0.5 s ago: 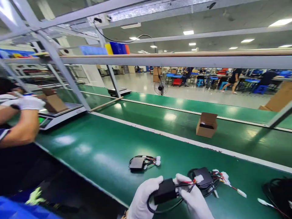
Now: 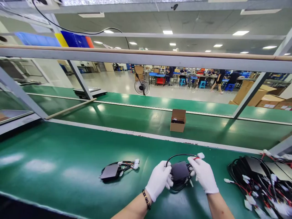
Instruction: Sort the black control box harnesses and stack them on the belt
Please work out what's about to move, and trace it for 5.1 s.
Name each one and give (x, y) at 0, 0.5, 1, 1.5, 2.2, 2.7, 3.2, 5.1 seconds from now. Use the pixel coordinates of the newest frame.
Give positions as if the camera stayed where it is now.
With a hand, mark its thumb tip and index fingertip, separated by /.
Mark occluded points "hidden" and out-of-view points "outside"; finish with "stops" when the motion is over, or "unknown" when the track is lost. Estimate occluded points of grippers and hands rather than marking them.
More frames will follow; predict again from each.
black control box with wire harness: (110, 172) (110, 172) (115, 171) (132, 185) (135, 188) (128, 196) (131, 209) (182, 165)
black control box with wire harness: hidden hidden hidden hidden (112, 174) (112, 174) (112, 174) (128, 184)
left hand: (173, 164)/(171, 166) (153, 164)/(150, 159) (111, 176)/(118, 167) (129, 187)/(133, 168) (134, 191)/(138, 181) (125, 205)/(114, 192) (136, 211)/(138, 197) (124, 192)/(123, 175)
right hand: (189, 157)/(188, 165) (200, 162)/(198, 156) (158, 196)/(156, 200) (141, 180)/(134, 180) (137, 189)/(139, 176) (140, 197)/(138, 175) (154, 193)/(154, 181) (141, 176)/(136, 174)

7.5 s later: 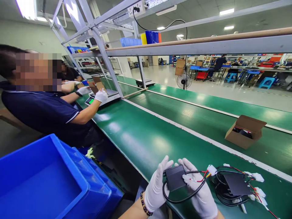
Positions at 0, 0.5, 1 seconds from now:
black control box with wire harness: (176, 178) (177, 180) (204, 196)
left hand: (171, 183)/(161, 167) (173, 186)/(167, 173) (208, 195)/(203, 184)
right hand: (187, 176)/(184, 160) (186, 176)/(181, 162) (230, 183)/(225, 169)

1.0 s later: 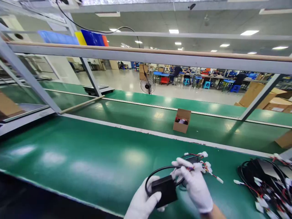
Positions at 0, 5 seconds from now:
left hand: (167, 187)/(165, 179) (210, 167)/(212, 166)
right hand: (182, 167)/(179, 158) (223, 183)/(221, 174)

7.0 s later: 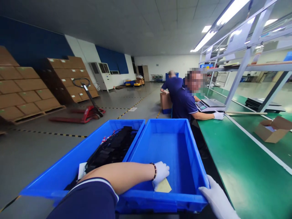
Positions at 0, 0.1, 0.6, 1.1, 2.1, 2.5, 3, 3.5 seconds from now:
yellow paper note: (163, 186) (164, 185) (164, 186) (203, 162) (234, 190) (233, 185) stops
left hand: (159, 191)/(165, 180) (156, 193)/(160, 184) (162, 187)/(161, 180) (200, 170)/(203, 154) (225, 196)/(228, 186) (224, 191)/(225, 184) (221, 190)/(224, 183) (222, 189)/(225, 182)
right hand: (201, 187)/(197, 180) (201, 185)/(197, 178) (200, 181)/(200, 174) (228, 176)/(223, 167) (242, 196)/(239, 204) (240, 191)/(236, 199) (240, 191)/(237, 199) (243, 191)/(240, 202)

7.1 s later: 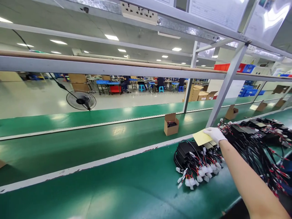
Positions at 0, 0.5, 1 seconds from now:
yellow paper note: (202, 137) (215, 137) hidden
right hand: (203, 129)/(203, 132) (216, 130)/(216, 132) unknown

